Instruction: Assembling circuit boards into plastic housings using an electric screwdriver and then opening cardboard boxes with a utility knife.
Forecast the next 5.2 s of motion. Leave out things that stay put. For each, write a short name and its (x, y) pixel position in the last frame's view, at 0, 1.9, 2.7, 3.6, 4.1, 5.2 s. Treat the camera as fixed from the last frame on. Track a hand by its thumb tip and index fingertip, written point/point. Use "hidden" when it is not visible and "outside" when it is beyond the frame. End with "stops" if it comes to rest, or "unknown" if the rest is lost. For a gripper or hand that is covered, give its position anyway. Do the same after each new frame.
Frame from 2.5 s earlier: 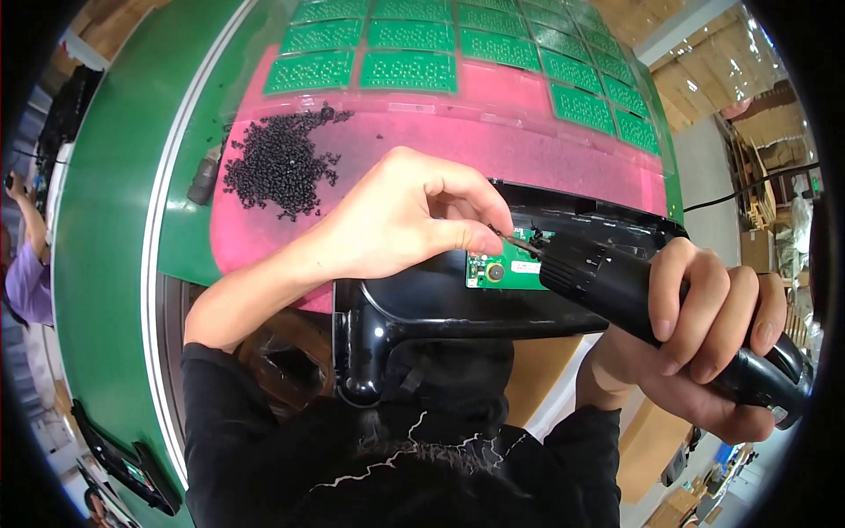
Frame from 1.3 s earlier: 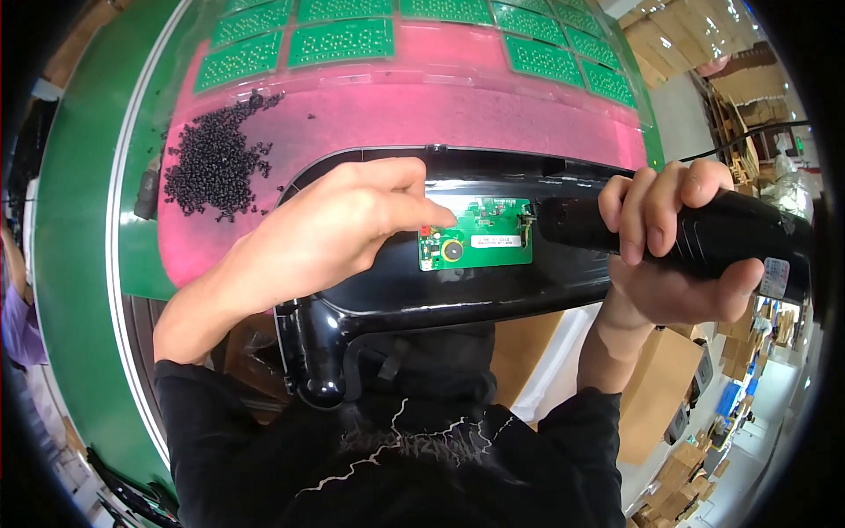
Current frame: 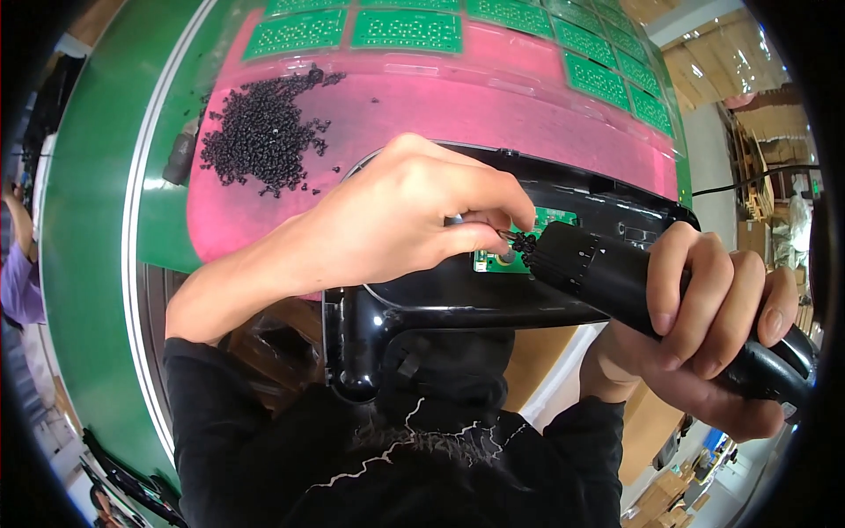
black electric screwdriver: (656, 298) (660, 217) (664, 293) (663, 300) (670, 319) (703, 292)
left hand: (498, 239)/(522, 212) (479, 219)/(501, 182) (498, 235)/(513, 211) (492, 208)/(489, 192) (477, 240)/(475, 221) (422, 143)/(435, 98)
right hand: (751, 450)/(767, 326) (734, 260)/(625, 160) (762, 441)/(776, 315) (713, 448)/(667, 266) (720, 465)/(700, 296) (764, 341)/(719, 257)

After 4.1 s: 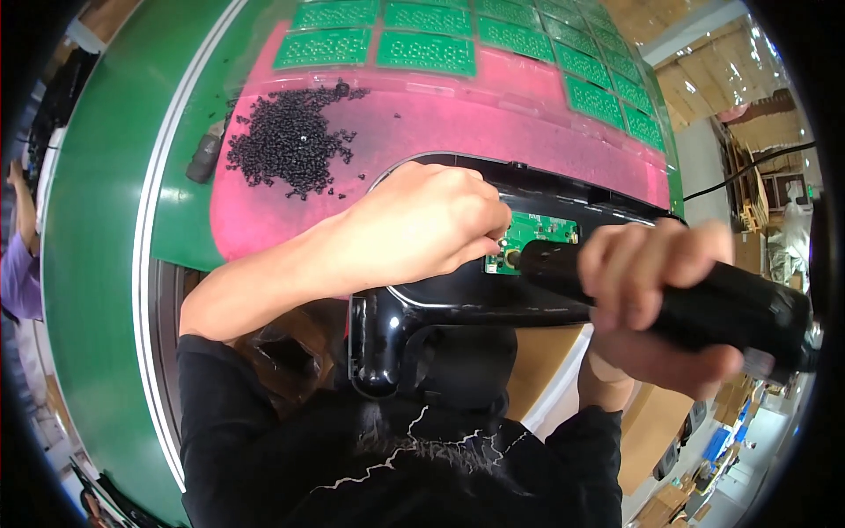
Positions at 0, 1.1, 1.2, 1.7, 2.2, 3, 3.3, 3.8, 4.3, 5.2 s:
black electric screwdriver: (664, 298) (694, 283) (691, 282) (687, 275) (644, 163) stops
black plastic housing with circuit board: (515, 253) (515, 253) (515, 253) (515, 253) (520, 270) hidden hidden hidden hidden (69, 325)
white foam wrapping sheet: (562, 380) (562, 380) (562, 380) (562, 380) (562, 380) (565, 384) (574, 387) (537, 502) (372, 488) hidden
left hand: (489, 242)/(487, 225) (447, 151)/(463, 112) (443, 149)/(465, 115) (445, 157)/(465, 131) (470, 207)/(458, 195) (108, 216)/(75, 175) (49, 243)/(21, 212) (206, 47)/(207, 16) outside/(338, 6) (323, 401)/(270, 50)
right hand: (728, 402)/(685, 263) (753, 312)/(705, 246) (750, 326)/(706, 250) (733, 323)/(687, 236) (744, 270)/(735, 234) (511, 383)/(523, 394) (558, 366)/(552, 362) outside (385, 506)/(385, 507) (516, 405)/(534, 413)

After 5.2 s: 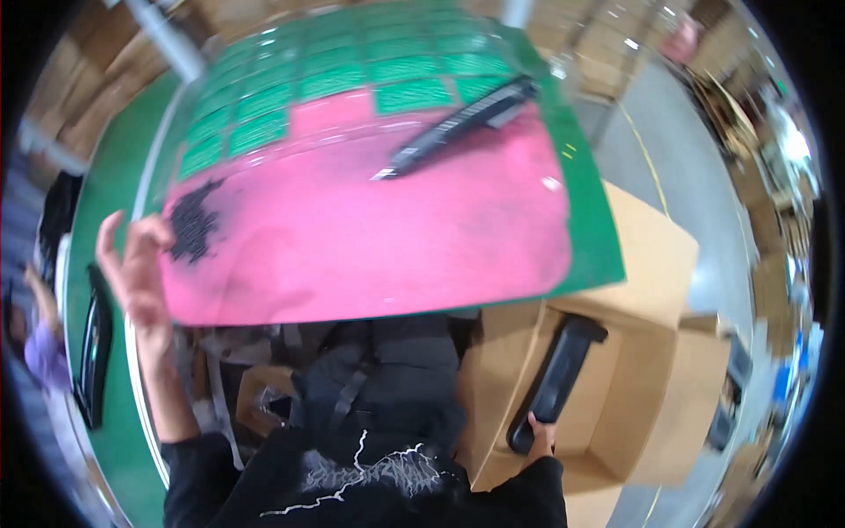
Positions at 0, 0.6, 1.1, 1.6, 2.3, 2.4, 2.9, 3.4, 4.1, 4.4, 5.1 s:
black electric screwdriver: (459, 125) (459, 125) (459, 125) (459, 125) (459, 125) (459, 125) (459, 125) (459, 125) (459, 125) (459, 125) (510, 119)
black plastic housing: (557, 376) (628, 394) (492, 288) (397, 255) stops
green circuit board: hidden hidden (353, 80) (395, 65) (228, 99) (251, 114) (360, 300) (377, 255) (393, 266) (404, 265) (431, 243)
left hand: (134, 310)/(135, 191) (246, 139)/(226, 122) (291, 193)/(302, 161) (293, 198)/(296, 186) (257, 190)/(241, 117) (249, 199)/(239, 124) (278, 299)/(303, 229) (299, 272)/(307, 218) (302, 273)/(306, 216) (303, 273)/(307, 215) (237, 206)/(237, 183)
right hand: (532, 421)/(557, 426) (590, 444)/(594, 456) (609, 356)/(611, 343) (377, 87)/(349, 51) (231, 145)/(233, 36) (222, 166)/(236, 44) (400, 279)/(406, 261) (409, 267)/(395, 201) (415, 265)/(397, 202) (417, 266)/(396, 204) (527, 69)/(549, 55)

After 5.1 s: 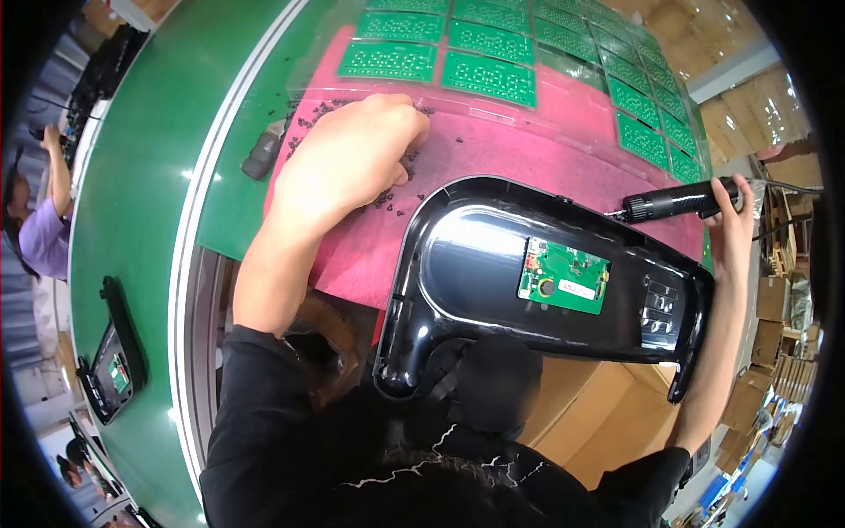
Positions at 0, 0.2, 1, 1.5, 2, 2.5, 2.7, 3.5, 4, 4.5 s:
black electric screwdriver: (677, 201) (688, 177) (697, 249) (704, 267) (718, 224) (725, 214) (718, 221) (708, 217) (676, 195) (677, 180)
left hand: (395, 163)/(408, 133) (399, 154)/(409, 138) (559, 200)/(567, 190) (553, 219)/(558, 193) (558, 196)/(566, 180) (564, 207)/(578, 194) (557, 217)/(575, 199) (531, 211)/(570, 197) (545, 218)/(566, 167) (535, 177)/(543, 149)
right hand: (720, 183)/(731, 175) (712, 146)/(713, 134) (803, 273)/(777, 202) (800, 351)/(798, 261) (802, 281)/(770, 194) (776, 210)/(731, 168) (769, 212)/(724, 173) (776, 248)/(741, 179) (798, 241)/(759, 158) (775, 150)/(731, 112)

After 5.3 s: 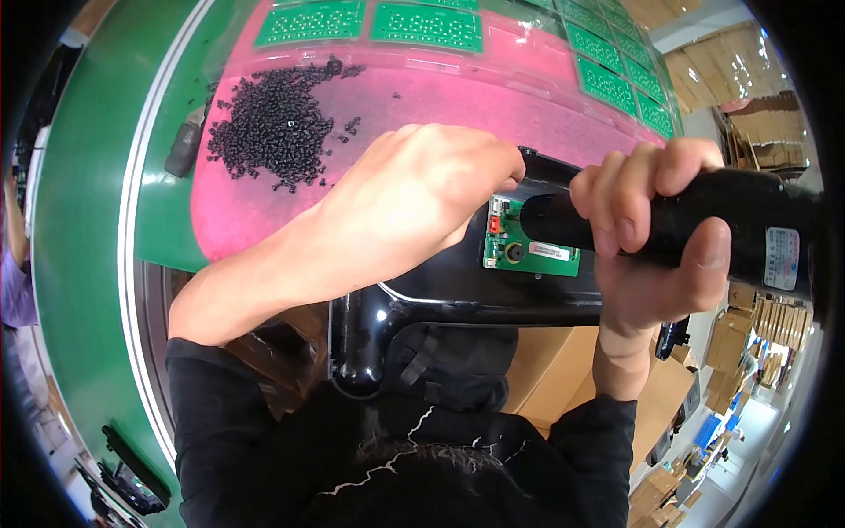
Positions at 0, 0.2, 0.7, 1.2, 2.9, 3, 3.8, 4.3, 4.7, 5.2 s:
black electric screwdriver: (671, 222) (665, 201) (674, 275) (669, 303) (713, 307) (712, 306) (677, 158) stops
black plastic housing: (515, 251) (515, 251) (515, 251) (515, 251) (515, 251) (515, 251) (509, 247) (24, 173) (55, 199) (35, 221)
green circuit board: (532, 240) (532, 240) (532, 240) (532, 240) (532, 240) (532, 240) (513, 254) (22, 198) (52, 224) (39, 228)
open cardboard box: (581, 389) (581, 389) (581, 389) (581, 389) (581, 389) (581, 389) (581, 389) (581, 389) (606, 368) (609, 353)
left hand: (494, 181)/(502, 167) (486, 199)/(490, 182) (507, 228)/(512, 209) (508, 234)/(493, 220) (542, 180)/(556, 146) (536, 169)/(553, 138) (485, 196)/(467, 180) (45, 278)/(59, 275) (40, 238)/(52, 212) (187, 133)/(148, 97)
right hand: (733, 224)/(665, 162) (703, 198)/(634, 133) (784, 387)/(780, 269) (725, 412)/(707, 287) (764, 362)/(740, 282) (763, 360)/(738, 281) (769, 290)/(765, 254) (590, 336)/(616, 331) (545, 331)/(564, 324) (541, 326)/(549, 325)

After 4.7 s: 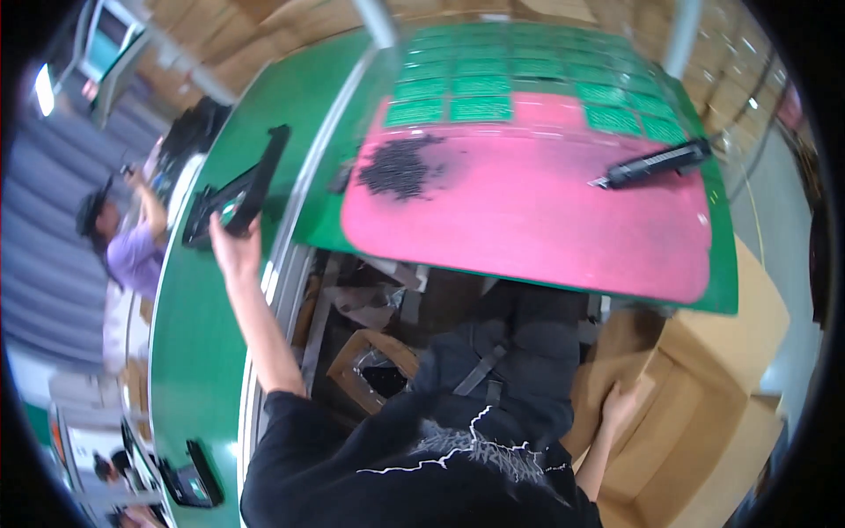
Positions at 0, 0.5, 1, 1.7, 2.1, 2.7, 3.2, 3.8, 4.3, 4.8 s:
black plastic housing: (238, 195) (220, 200) hidden hidden hidden hidden hidden hidden hidden hidden
open cardboard box: (680, 416) (683, 400) (671, 419) (726, 497) (746, 486) hidden (778, 309) stops
dark utility knife: (342, 178) (342, 178) (444, 182) (637, 211) (673, 442) (798, 303) hidden (733, 314) (745, 344) (755, 221)
left hand: (215, 215)/(227, 207) (329, 184)/(306, 160) (291, 153)/(274, 138) (681, 237)/(668, 236) (697, 462)/(715, 452) unknown
right hand: (618, 383)/(638, 377) (615, 379)/(624, 380) (594, 390)/(600, 393) (706, 465)/(699, 480) unknown

